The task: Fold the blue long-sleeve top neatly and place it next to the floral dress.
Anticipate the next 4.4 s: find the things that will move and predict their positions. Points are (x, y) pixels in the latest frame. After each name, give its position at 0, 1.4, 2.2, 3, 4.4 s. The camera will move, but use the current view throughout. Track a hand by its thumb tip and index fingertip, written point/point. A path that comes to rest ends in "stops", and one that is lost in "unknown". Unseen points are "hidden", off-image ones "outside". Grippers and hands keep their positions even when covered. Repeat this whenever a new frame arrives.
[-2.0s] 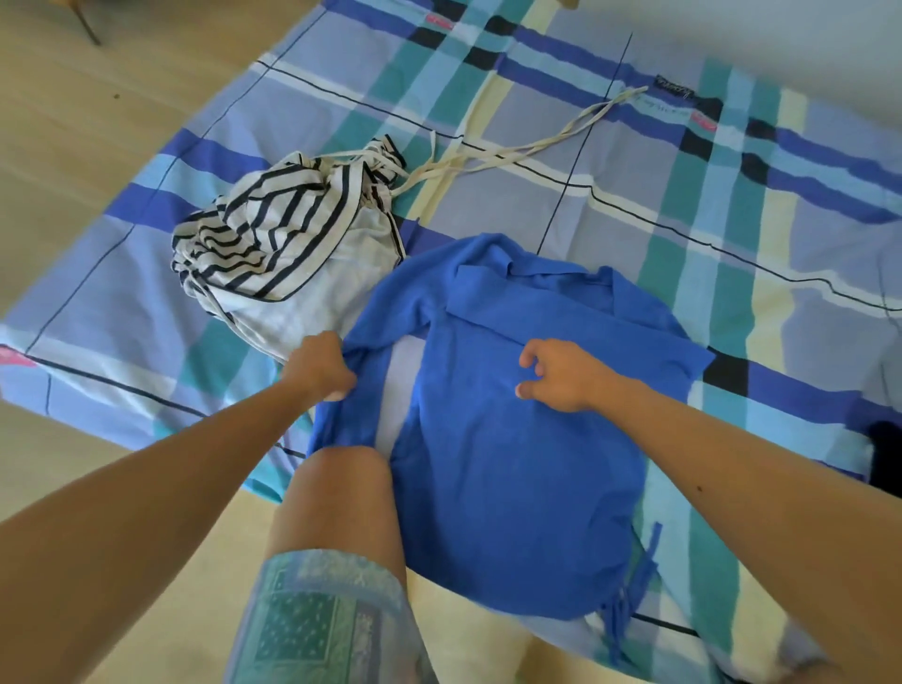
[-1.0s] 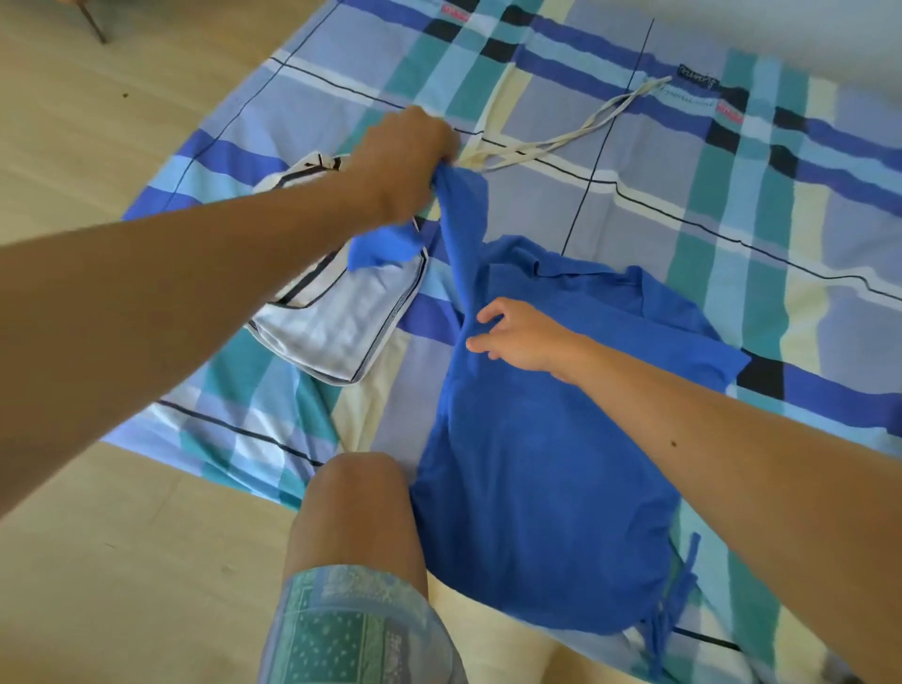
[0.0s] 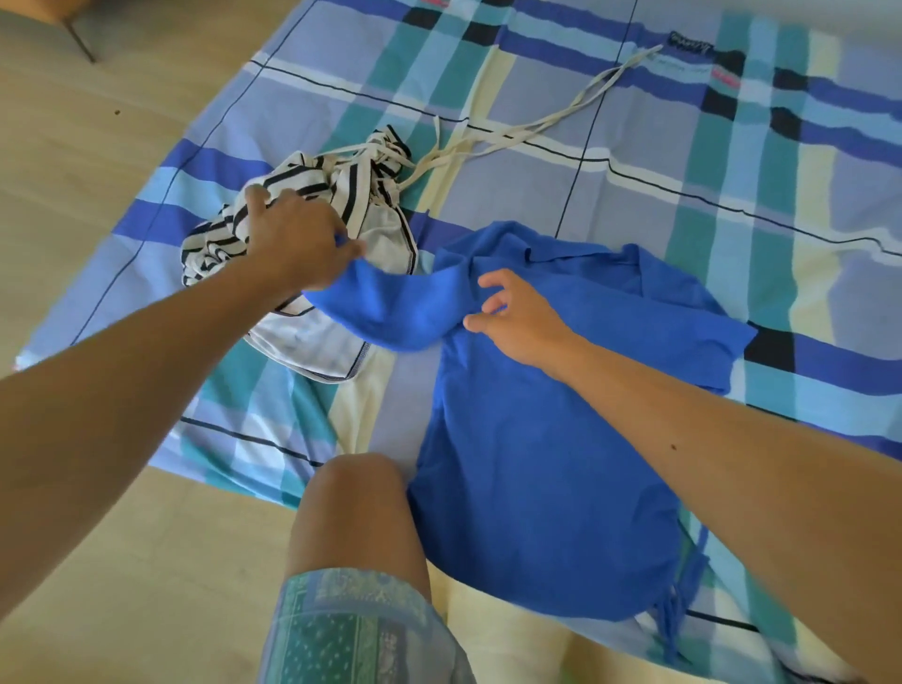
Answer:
blue long-sleeve top: (552, 430) (552, 424) (556, 412) (599, 409) (509, 419)
left hand: (361, 241)/(328, 256) (513, 251)/(519, 245) (564, 254)/(528, 228) (497, 373)/(509, 367) (478, 334)/(522, 353)
right hand: (465, 316)/(476, 280) (649, 299)/(663, 288) (659, 271)/(671, 278) (727, 431)/(748, 402) (522, 384)/(579, 298)

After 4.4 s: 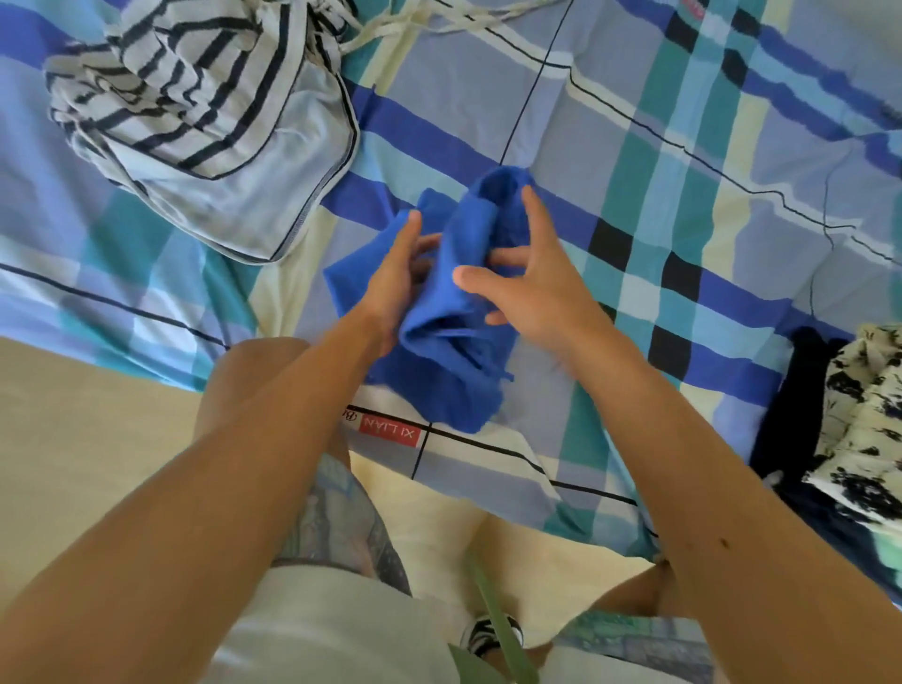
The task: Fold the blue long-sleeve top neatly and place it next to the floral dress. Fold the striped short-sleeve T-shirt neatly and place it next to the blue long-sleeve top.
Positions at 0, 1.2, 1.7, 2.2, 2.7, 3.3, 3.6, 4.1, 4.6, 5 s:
blue long-sleeve top: (444, 310) (407, 308) (438, 317) outside outside outside outside outside stops
left hand: (420, 217)/(462, 248) (383, 278)/(371, 255) (418, 309)/(417, 290) (666, 307)/(660, 274) outside outside outside (635, 319)/(635, 255) (338, 249)/(321, 182) (248, 201)/(212, 58)
right hand: (461, 268)/(526, 188) (470, 329)/(480, 310) (479, 358)/(489, 306) (732, 375)/(773, 301) outside outside outside (756, 385)/(799, 325) (491, 305)/(513, 242) (472, 319)/(493, 255)

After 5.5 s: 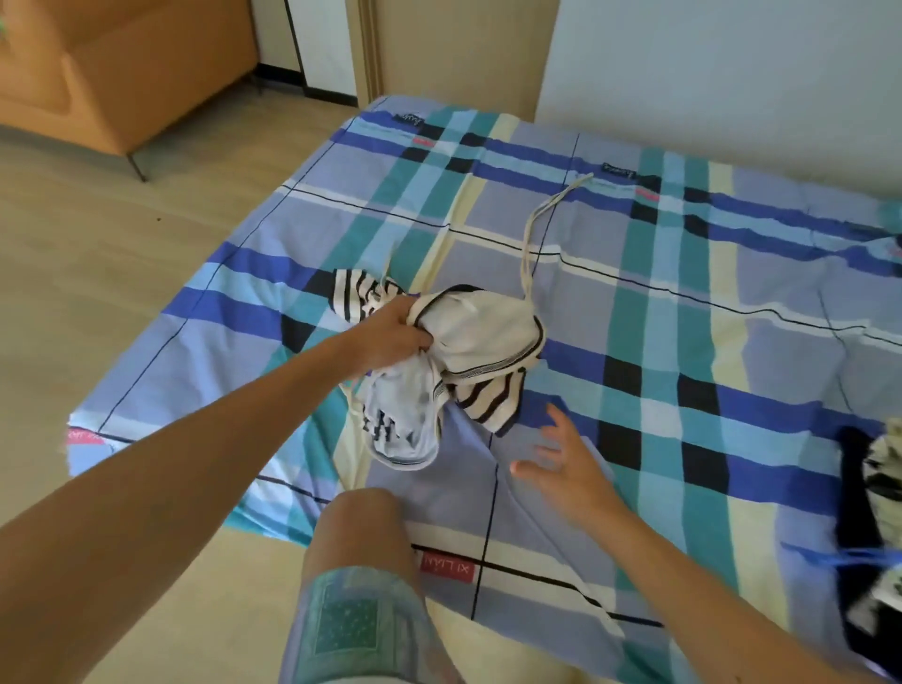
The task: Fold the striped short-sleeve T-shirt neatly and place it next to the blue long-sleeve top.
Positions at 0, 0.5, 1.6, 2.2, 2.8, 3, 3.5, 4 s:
striped short-sleeve T-shirt: (444, 367) (709, 376) (865, 477) (898, 428) (861, 411) (859, 396) (701, 401) (862, 512)
left hand: (427, 346)/(445, 330) (684, 208)/(740, 199) (874, 325)/outside outside outside outside (639, 53)/(616, 24) outside
right hand: (506, 466)/(543, 403) (747, 426)/(750, 415) outside outside outside outside outside outside

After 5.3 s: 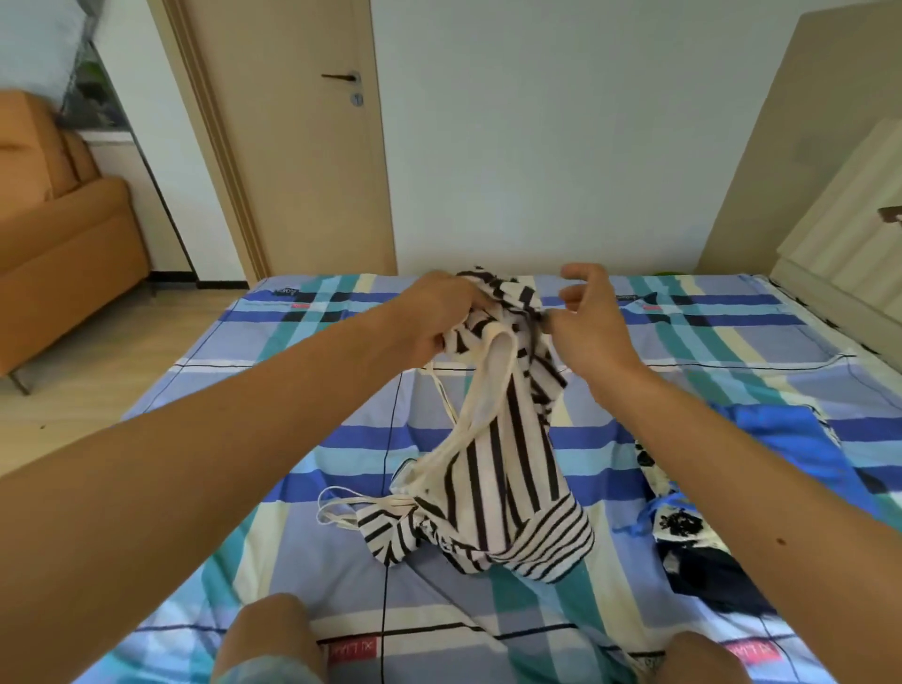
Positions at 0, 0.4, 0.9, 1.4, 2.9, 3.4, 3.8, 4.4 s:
striped short-sleeve T-shirt: (486, 451) (468, 436) (496, 450) (511, 439) (490, 441) (486, 419) (485, 427) (477, 410)
left hand: (483, 312)/(495, 309) (442, 268)/(458, 261) (410, 286)/(388, 305) (452, 389)/(453, 387) (443, 283)/(442, 304) (346, 235)/(347, 264) (431, 279)/(384, 298) (318, 267)/(347, 261)
right hand: (549, 309)/(558, 272) (481, 373)/(475, 365) (545, 281)/(532, 292) (569, 245)/(561, 255) (538, 310)/(551, 293) (641, 311)/(613, 303) (648, 304)/(636, 292) (606, 340)/(602, 316)

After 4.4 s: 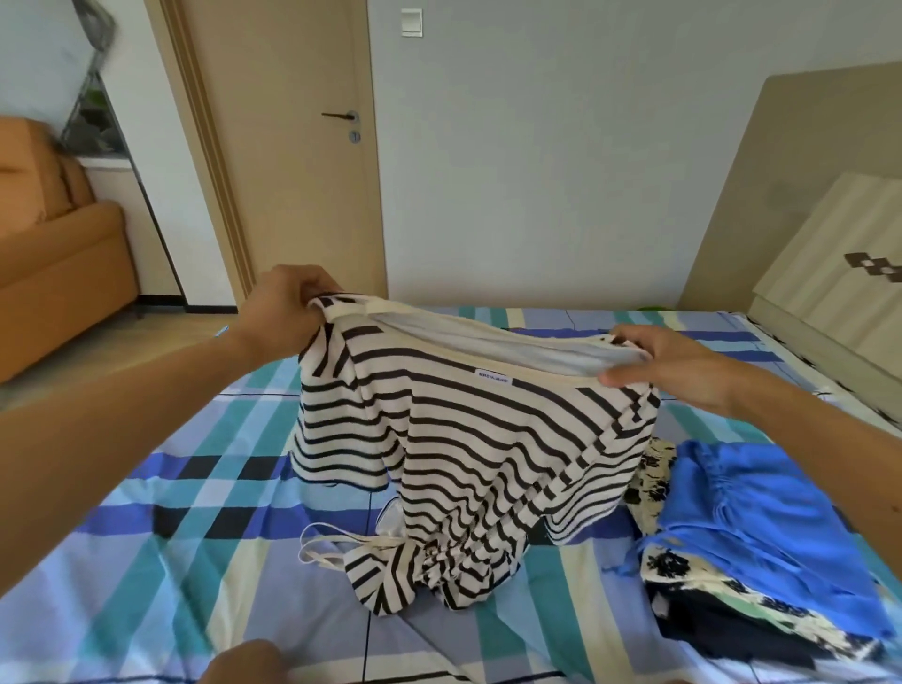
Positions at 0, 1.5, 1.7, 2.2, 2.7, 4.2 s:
striped short-sleeve T-shirt: (465, 451) (391, 127) (416, 365) (422, 476) (415, 470) (426, 459)
left hand: (312, 305)/(341, 300) outside (207, 131)/(186, 147) (306, 364)/(305, 367) (408, 397)/(394, 371) (504, 471)/(499, 443)
right hand: (591, 382)/(587, 358) outside (571, 148)/(561, 170) (511, 363)/(513, 370) (501, 376)/(519, 365) (534, 418)/(545, 421)

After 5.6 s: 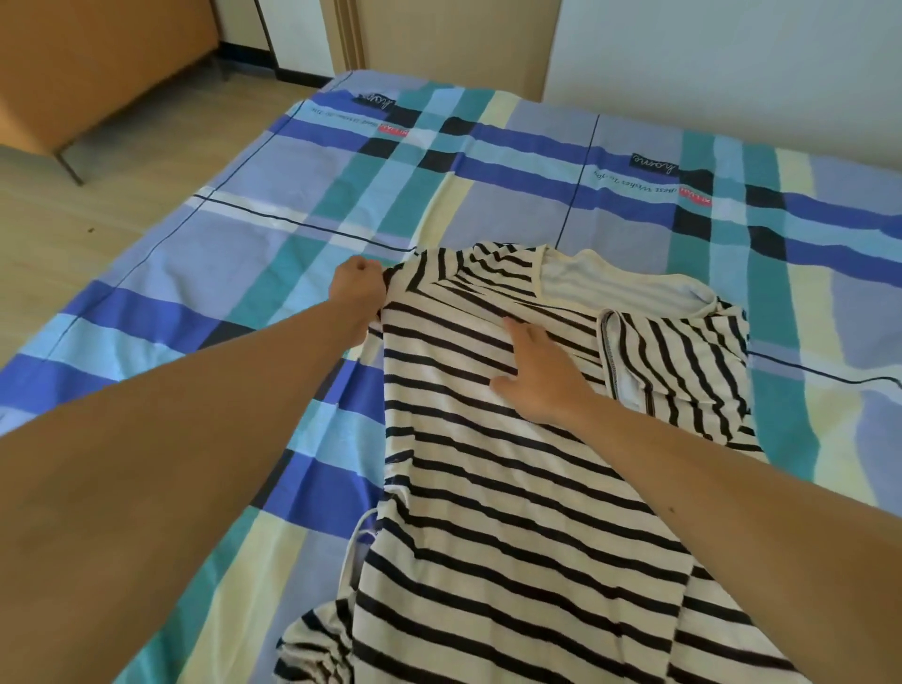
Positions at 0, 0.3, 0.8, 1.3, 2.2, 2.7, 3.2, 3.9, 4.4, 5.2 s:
striped short-sleeve T-shirt: (543, 487) (548, 496) (548, 496) (559, 501) (573, 491) (579, 519) (658, 637) (577, 672) (555, 627) (574, 632)
left hand: (369, 269)/(379, 281) (421, 307)/(415, 329) (490, 229)/(485, 248) (516, 343)/(505, 290) (549, 337)/(550, 236) (571, 273)/(578, 272) (549, 307)/(537, 283) (452, 592)/(439, 538) (501, 428)/(454, 381) (496, 532)/(465, 463)
right hand: (490, 375)/(505, 314) (483, 446)/(494, 367) (485, 436)/(497, 365) (558, 373)/(590, 333) (658, 374)/(706, 278) (721, 343)/(717, 326) (868, 393)/(863, 342) outside/(788, 646) (686, 494)/(711, 492) outside/(733, 649)

